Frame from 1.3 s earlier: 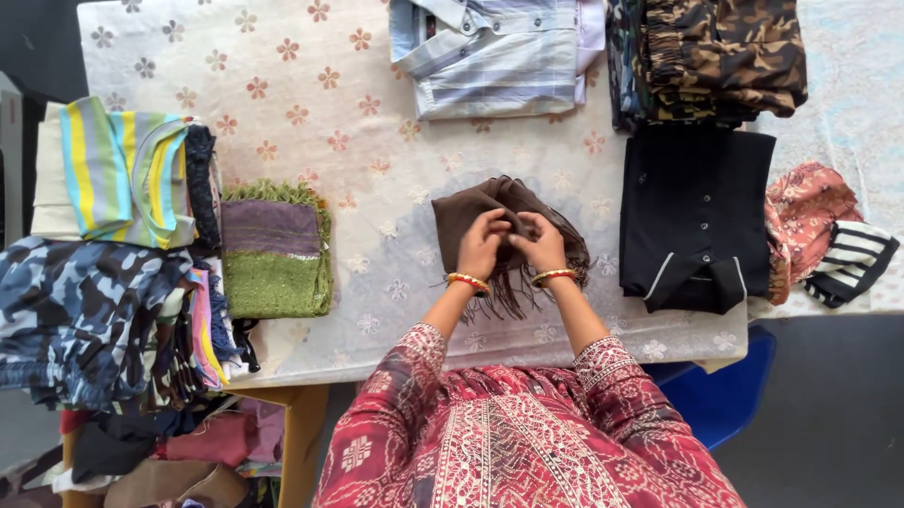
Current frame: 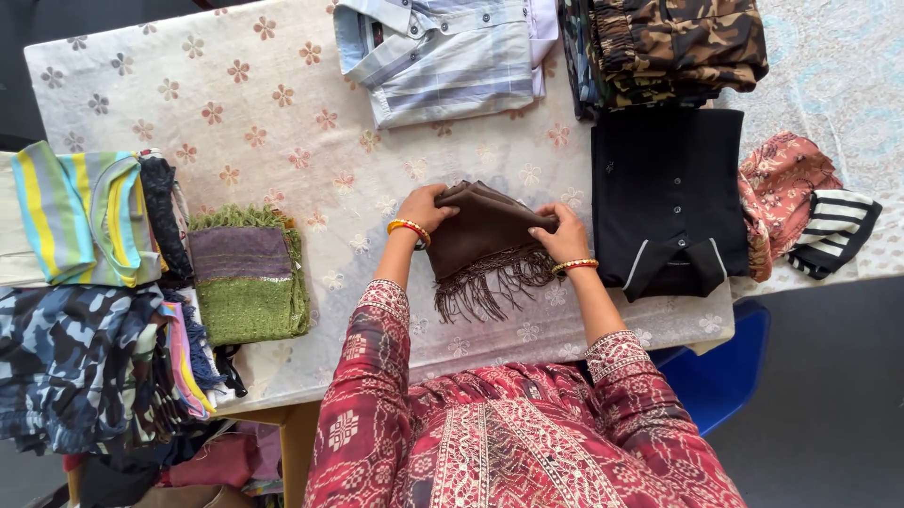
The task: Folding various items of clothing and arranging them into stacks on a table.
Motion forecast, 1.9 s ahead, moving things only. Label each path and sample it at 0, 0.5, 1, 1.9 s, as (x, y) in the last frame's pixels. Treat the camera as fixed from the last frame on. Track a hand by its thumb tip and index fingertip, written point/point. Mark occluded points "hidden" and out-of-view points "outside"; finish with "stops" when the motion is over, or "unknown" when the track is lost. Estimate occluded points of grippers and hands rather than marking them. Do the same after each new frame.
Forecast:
brown fringed scarf: (487, 240) (485, 263) (456, 229) (363, 274)
left hand: (456, 211)/(448, 198) (457, 247)/(469, 233) (397, 247)/(407, 234) (301, 297)/(295, 282)
right hand: (532, 229)/(542, 211) (506, 241)/(496, 215) (523, 217)/(509, 202) (418, 224)/(412, 214)

